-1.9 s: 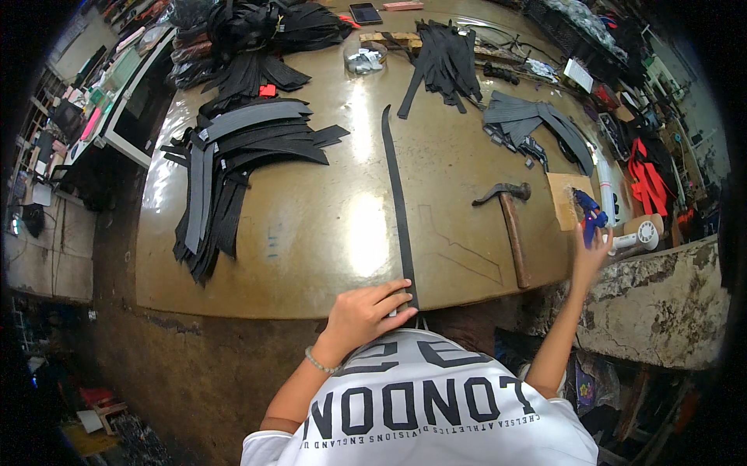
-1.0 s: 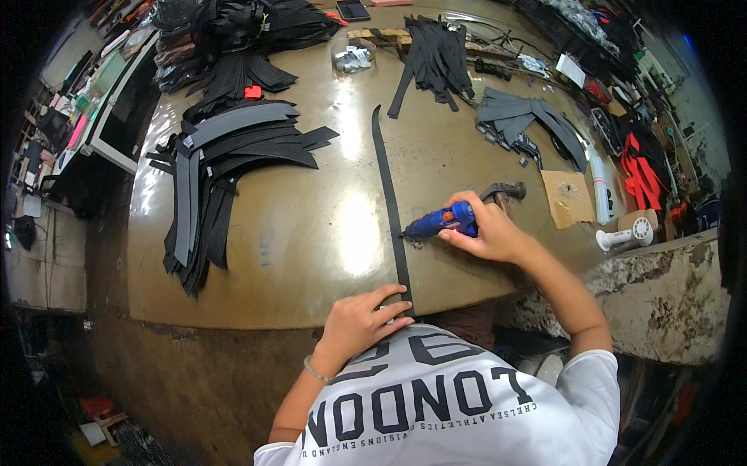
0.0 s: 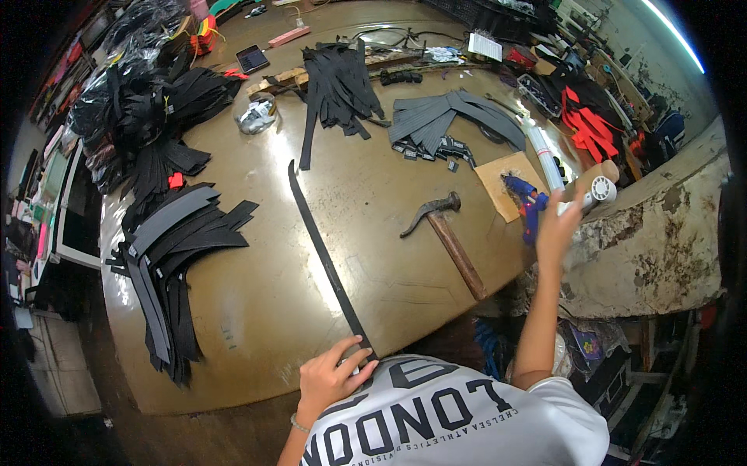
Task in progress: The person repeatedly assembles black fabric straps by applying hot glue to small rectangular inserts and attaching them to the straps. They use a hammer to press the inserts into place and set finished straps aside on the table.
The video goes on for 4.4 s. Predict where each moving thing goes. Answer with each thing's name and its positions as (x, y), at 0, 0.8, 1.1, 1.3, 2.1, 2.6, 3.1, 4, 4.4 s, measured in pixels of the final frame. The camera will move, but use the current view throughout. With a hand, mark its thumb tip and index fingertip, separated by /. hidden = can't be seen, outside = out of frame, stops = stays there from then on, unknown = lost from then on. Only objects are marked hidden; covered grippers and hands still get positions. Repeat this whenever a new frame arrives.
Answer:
blue hot glue gun: (529, 203) (527, 205) (527, 205) (527, 205) (527, 205) (530, 181) (364, 246) (547, 186) (544, 197)
narrow black strap: (326, 259) (330, 259) (333, 273) (326, 254) stops
grey V-shaped strap: hidden (407, 73) (306, 267) (334, 272) stops
bunch of white labels: hidden hidden (357, 364) (357, 365) (320, 305) (321, 305) (324, 305) (320, 304) (315, 308)
left hand: (373, 361)/(366, 355) (376, 357)/(369, 349) (376, 358)/(368, 348) (372, 358)/(367, 350) (329, 295)/(325, 283) stops
right hand: (556, 187)/(575, 179) (457, 49)/(437, 41) (327, 263)/(313, 238) (339, 274)/(338, 257) (344, 283)/(341, 267) (516, 185)/(526, 178) (368, 255)/(378, 225) (542, 180)/(551, 180) (457, 166)/(452, 157)

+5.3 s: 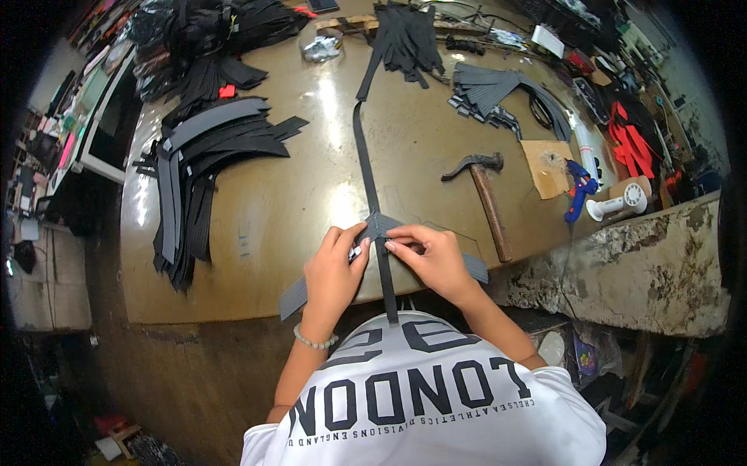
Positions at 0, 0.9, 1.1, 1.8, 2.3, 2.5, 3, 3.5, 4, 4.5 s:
wooden-handled hammer: (487, 199) (487, 199) (487, 199) (487, 199) (487, 199) (487, 199) (492, 184) (428, 235) (508, 173) (518, 177)
narrow black strap: (372, 200) (373, 201) (373, 200) (370, 186) (367, 182) (367, 184) (365, 186) (362, 178) (368, 175) (389, 171)
small dark rectangular insert: (386, 239) (389, 225) (390, 225) (388, 231) (386, 227) (387, 226) (384, 226) (387, 219) (390, 213) hidden
bunch of white labels: (355, 250) (368, 285) (362, 256) (356, 238) (367, 244) (367, 243) (355, 242) (348, 252) (365, 242) (369, 246)
left hand: (367, 244)/(362, 228) (382, 285)/(380, 263) (371, 254)/(369, 242) (379, 236)/(364, 229) (380, 236)/(377, 213) (378, 234)/(375, 213) (364, 233)/(359, 214) (350, 254)/(348, 234) (372, 243)/(363, 237) (382, 237)/(373, 222)
right hand: (391, 246)/(390, 233) (386, 230)/(394, 221) (386, 230)/(395, 223) (374, 214)/(377, 203) (388, 192)/(390, 175) (413, 238)/(394, 224) (488, 194)/(505, 187) (410, 256)/(423, 245) (498, 182)/(501, 167) (379, 212)/(391, 222)

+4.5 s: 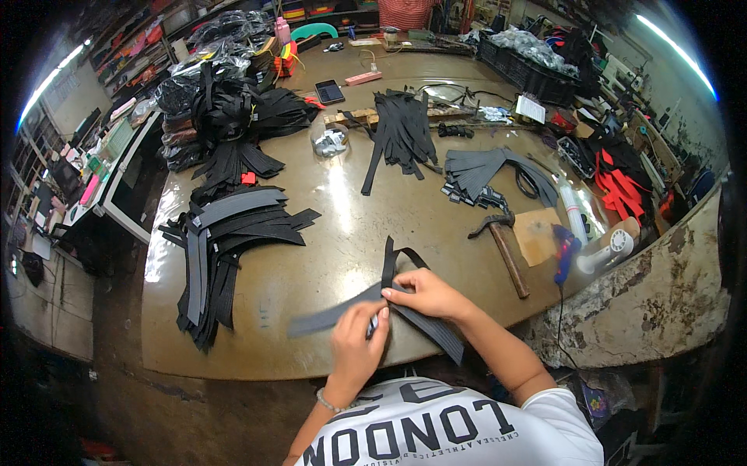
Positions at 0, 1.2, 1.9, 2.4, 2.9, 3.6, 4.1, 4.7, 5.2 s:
blue hot glue gun: (565, 248) (565, 248) (568, 243) (559, 246) (569, 242) (425, 276) (419, 289) (564, 230) (530, 250)
narrow black strap: (390, 259) (380, 279) (387, 310) (388, 290) (393, 308) (395, 308) (394, 310) (383, 277) (383, 277)
bunch of white labels: (373, 323) (383, 313) (372, 311) (386, 319) (383, 315) (377, 312) (376, 316) (343, 306) (342, 304)
left hand: (385, 315)/(377, 302) (380, 315)/(386, 294) (369, 317)/(376, 291) (379, 324)/(391, 304) (387, 313)/(383, 302) (384, 308)/(383, 297) (383, 312)/(382, 300) (356, 297)/(350, 281) (336, 288)/(339, 266)
right hand: (383, 293)/(393, 301) (398, 319)/(389, 304) (562, 249)/(592, 247) (404, 343)/(393, 330) (563, 250)/(580, 244) (435, 281)/(443, 249) (431, 301)/(437, 268) (566, 230)/(576, 229) (421, 312)/(422, 307)

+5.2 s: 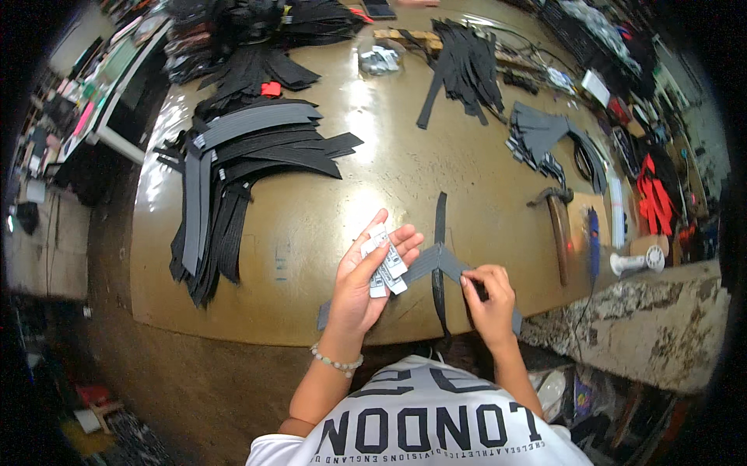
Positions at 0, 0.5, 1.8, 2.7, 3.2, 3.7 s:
bunch of white labels: (384, 261) (419, 298) (337, 221) (413, 295) (406, 292) (402, 287)
small white label: hidden hidden (439, 250) (448, 278) (445, 279) (441, 280)
left hand: (383, 242)/(382, 211) (432, 282)/(416, 243) (319, 216)/(311, 174) (444, 282)/(439, 261) (442, 283)/(436, 275) (436, 283)/(432, 277)
right hand: (464, 277)/(466, 272) (429, 305)/(430, 291) (446, 270)/(447, 271) (457, 287)/(454, 273) (455, 287)/(449, 277) (449, 283)/(445, 280)

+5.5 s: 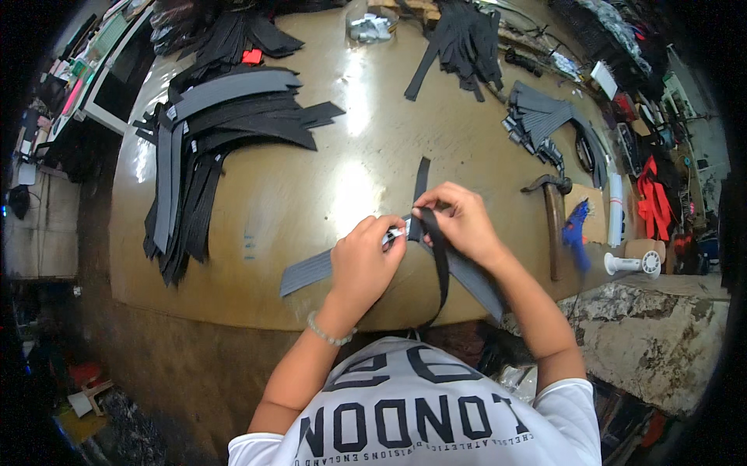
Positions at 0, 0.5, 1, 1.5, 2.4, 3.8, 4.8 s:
blue hot glue gun: (575, 232) (575, 232) (575, 232) (575, 232) (577, 225) (608, 232) (608, 232)
wooden-handled hammer: (552, 221) (552, 221) (558, 196) (471, 243) (520, 215) stops
narrow black strap: (434, 233) (427, 167) (426, 169) (423, 161) (432, 165) hidden hidden
grey V-shaped strap: (416, 226) (415, 225) (416, 228) (407, 225) (408, 198) (181, 110) (181, 110)
bunch of white labels: (391, 235) (387, 236) (382, 237) (359, 238) hidden (365, 76) (370, 297)
small white label: (410, 226) (406, 227) (402, 229) (400, 226) (396, 201) hidden hidden
narrow black strap: hidden hidden hidden hidden hidden (418, 47) (408, 165)
left hand: (405, 233)/(397, 228) (408, 241)/(412, 213) (396, 232)/(389, 203) (366, 235)/(370, 212) (375, 200)/(376, 190) (385, 76)/(372, 77) (392, 290)/(383, 289)
right hand: (424, 215)/(418, 207) (460, 140)/(451, 122) (554, 192)/(549, 200) (442, 266)/(455, 258) (555, 242)/(572, 221) outside (415, 2)/(409, 4)

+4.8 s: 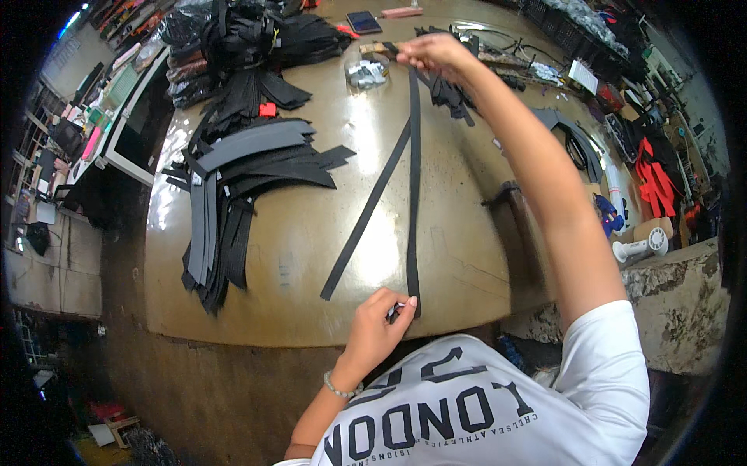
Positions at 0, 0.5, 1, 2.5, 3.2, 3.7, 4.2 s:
blue hot glue gun: (608, 214) (608, 214) (608, 214) (507, 205) (570, 222) (604, 233) (604, 233)
bunch of white labels: (394, 311) (409, 322) (416, 335) (410, 339) (407, 343) (412, 338) (415, 336)
narrow black strap: (414, 192) (409, 229) (411, 225) (409, 226) (403, 223) (410, 225) (409, 217)
grey V-shaped strap: hidden hidden hidden hidden (553, 119) (583, 67) (417, 243)
left hand: (413, 303)/(405, 304) (416, 323)/(412, 311) (426, 329)/(423, 318) (421, 338)/(420, 325) (419, 341)/(415, 331) (423, 338)/(420, 326) (424, 338)/(422, 326)
right hand: (400, 46)/(396, 48) (401, 205)/(398, 186) (506, 220)/(505, 200) (504, 220)/(520, 197) (559, 127)/(561, 118) (604, 82)/(596, 60) (428, 248)/(425, 234)

